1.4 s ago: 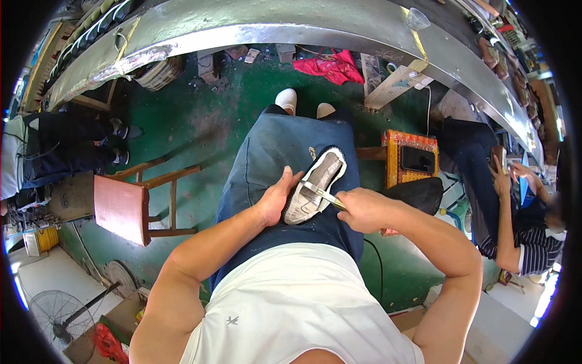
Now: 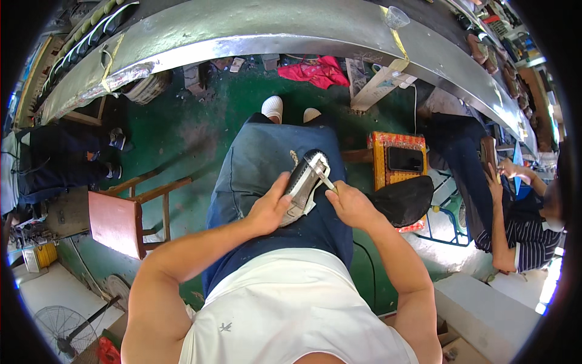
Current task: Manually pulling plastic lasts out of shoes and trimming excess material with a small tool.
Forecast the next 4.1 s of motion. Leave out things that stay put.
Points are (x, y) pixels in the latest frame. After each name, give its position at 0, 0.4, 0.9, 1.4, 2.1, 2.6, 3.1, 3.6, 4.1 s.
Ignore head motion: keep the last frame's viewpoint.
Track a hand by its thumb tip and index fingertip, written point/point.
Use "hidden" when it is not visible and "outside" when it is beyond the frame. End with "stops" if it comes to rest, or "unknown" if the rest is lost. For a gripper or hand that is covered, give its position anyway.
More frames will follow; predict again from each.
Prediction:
metal lasting pliers: (324, 178) (307, 200) (349, 193) (335, 197) (328, 201) (335, 196) (338, 194) (322, 193) (332, 170)
black shoe with gray insole: (304, 187) (303, 186) (294, 172) (303, 189) (311, 187) (310, 181) stops
left hand: (292, 200)/(291, 176) (291, 203)/(282, 179) (295, 183)/(285, 139) (293, 194)/(301, 169) (299, 198)/(299, 194) (303, 204)/(296, 167) (311, 201)/(299, 161) (302, 192)/(302, 162) (308, 192)/(318, 170)
right hand: (328, 194)/(338, 194) (315, 215)/(321, 214) (352, 204)/(343, 208) (334, 219)/(338, 216) (338, 221)/(344, 218) (348, 204)/(347, 194) (352, 202)/(349, 179) (316, 207)/(319, 215) (336, 182)/(340, 194)

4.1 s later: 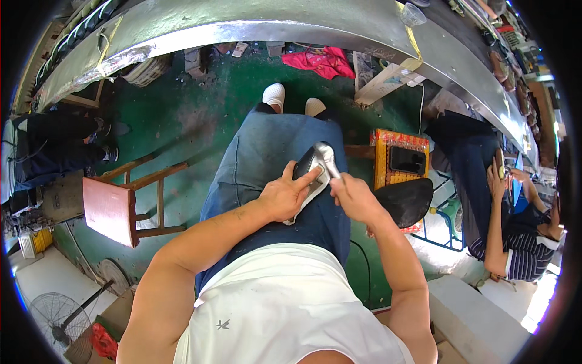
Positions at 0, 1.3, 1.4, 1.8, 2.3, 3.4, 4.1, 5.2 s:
metal lasting pliers: (330, 167) (425, 79) (447, 55) (448, 42) (449, 44) (440, 36) (438, 59) (309, 175)
black shoe with gray insole: (308, 180) (293, 162) (289, 112) outside outside stops
black shoe with gray insole: hidden outside outside outside outside outside (259, 4) (282, 175)
left hand: (304, 189)/(315, 167) (298, 138)/(302, 142) (285, 92)/(295, 91) outside outside outside outside (282, 151)/(285, 129)
right hand: (333, 181)/(337, 192) (428, 97)/(432, 93) (445, 68)/(451, 69) (449, 48)/(458, 52) (449, 50)/(458, 51) (443, 45)/(453, 46) (434, 75)/(433, 77) (304, 194)/(302, 193)

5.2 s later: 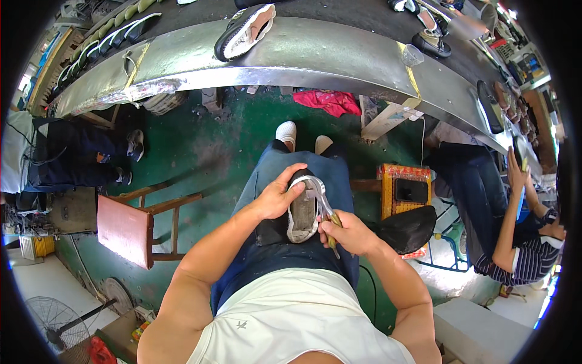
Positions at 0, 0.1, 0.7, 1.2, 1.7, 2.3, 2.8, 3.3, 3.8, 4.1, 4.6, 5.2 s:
metal lasting pliers: (326, 207) (324, 200) (328, 202) (338, 177) (333, 197) (331, 228) (312, 224) (325, 213) (336, 206) (332, 179) (325, 205) (361, 214)
black shoe with gray insole: (303, 207) (301, 206) (302, 203) (304, 200) (311, 208) (318, 206) (307, 200) (315, 199) (315, 200) (313, 200) (314, 203) (313, 193)
left hand: (303, 186)/(305, 166) (301, 184)/(304, 165) (301, 176)/(304, 162) (303, 187)/(297, 168) (295, 217)/(300, 188) (309, 233)/(294, 197) (284, 194)/(297, 193) (297, 197)/(295, 189) (309, 210)/(310, 190) (309, 210)/(314, 192) (307, 217)/(293, 190) (322, 190)/(329, 138)
right hand: (322, 224)/(320, 224) (322, 221)/(324, 220) (332, 221)/(337, 219) (319, 201)/(333, 196) (326, 217)/(329, 210) (342, 241)/(344, 227) (316, 243)/(322, 238) (335, 229)/(337, 215) (349, 214)/(352, 212) (335, 198)/(344, 201) (327, 215)/(335, 222) (357, 228)/(354, 232)

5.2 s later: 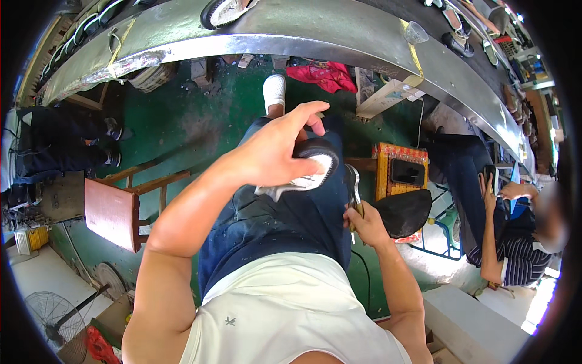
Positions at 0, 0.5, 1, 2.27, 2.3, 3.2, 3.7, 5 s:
metal lasting pliers: (355, 194) (323, 210) (318, 205) (321, 198) (319, 200) (339, 176) (347, 156) (342, 181)
black shoe with gray insole: (302, 169) (304, 198) (303, 194) (306, 194) (304, 196) outside outside outside
black shoe with pink insole: (228, 11) (228, 11) (228, 11) (228, 11) (228, 11) (228, 11) (228, 11) (257, 118)
left hand: (312, 165)/(322, 109) (287, 193)/(289, 182) (296, 192)/(293, 173) (294, 211)/(287, 177) (293, 216)/(288, 181) outside outside (274, 56)/(274, 37)
right hand: (349, 208)/(347, 212) (333, 230)/(335, 217) (325, 222)/(329, 211) (323, 213)/(334, 212) (323, 213)/(334, 212) (344, 183)/(336, 193) (354, 161)/(342, 173) (338, 193)/(334, 195)

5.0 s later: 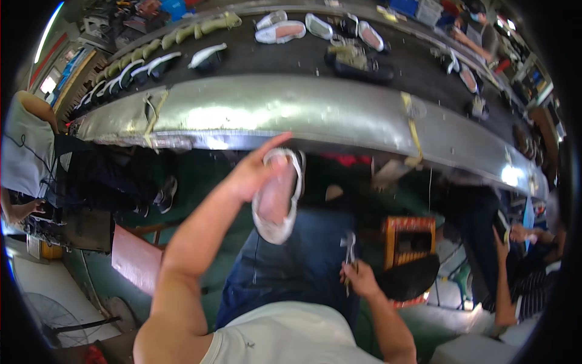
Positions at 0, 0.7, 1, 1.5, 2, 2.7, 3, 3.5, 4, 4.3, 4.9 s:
metal lasting pliers: (350, 256) (322, 261) (320, 247) (349, 267) (329, 260) (317, 257) (311, 260) (373, 207) (352, 263) (330, 289) (321, 287)
black shoe with pink insole: (277, 196) (309, 258) (309, 257) (312, 249) (309, 279) (315, 265) (318, 260) (345, 241) (325, 263) stops
left hand: (287, 162)/(288, 137) (301, 240)/(302, 223) (302, 232)/(306, 221) (303, 267)/(304, 237) (299, 293)/(300, 268) (289, 280)/(309, 256) (303, 257)/(309, 250) (322, 273)/(320, 245) (311, 278)/(311, 264) (311, 294)/(308, 268) (311, 297)/(303, 263)
right hand: (346, 266)/(343, 267) (318, 278)/(317, 279) (319, 264)/(324, 265) (337, 284)/(338, 278) (315, 276)/(318, 265) (313, 291)/(322, 253) (315, 287)/(320, 254) (347, 239)/(355, 222) (338, 281)/(340, 276) (344, 301)/(345, 285) (336, 298)/(339, 292)

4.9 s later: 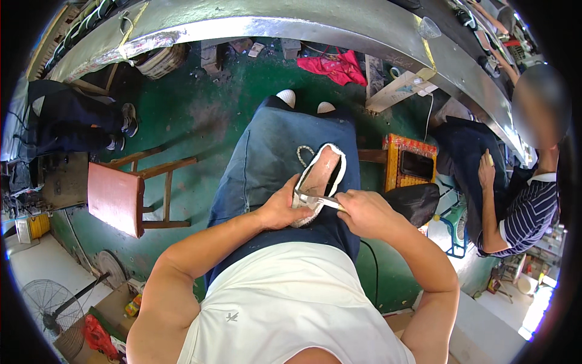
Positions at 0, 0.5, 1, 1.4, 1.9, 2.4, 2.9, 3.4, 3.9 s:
metal lasting pliers: (325, 201) (323, 197) (332, 187) (338, 174) (330, 157) (326, 188) (363, 189) (338, 188) (336, 189)
black shoe with pink insole: (317, 184) (314, 185) (313, 173) (316, 174) stops
left hand: (312, 215)/(300, 175) (288, 167)/(304, 173) (292, 164)/(295, 164) (310, 180)/(315, 158) (302, 183)/(294, 163) (305, 209)/(295, 164) (340, 150)/(326, 126) (305, 171)/(302, 169) (308, 162)/(303, 160)
right hand: (342, 216)/(346, 208) (333, 218)/(341, 213) (337, 208)/(343, 201) (345, 195)/(350, 194) (333, 169)/(339, 182) (331, 201)/(334, 208) (354, 205)/(352, 202) (339, 211)/(344, 205) (338, 209)/(343, 206)

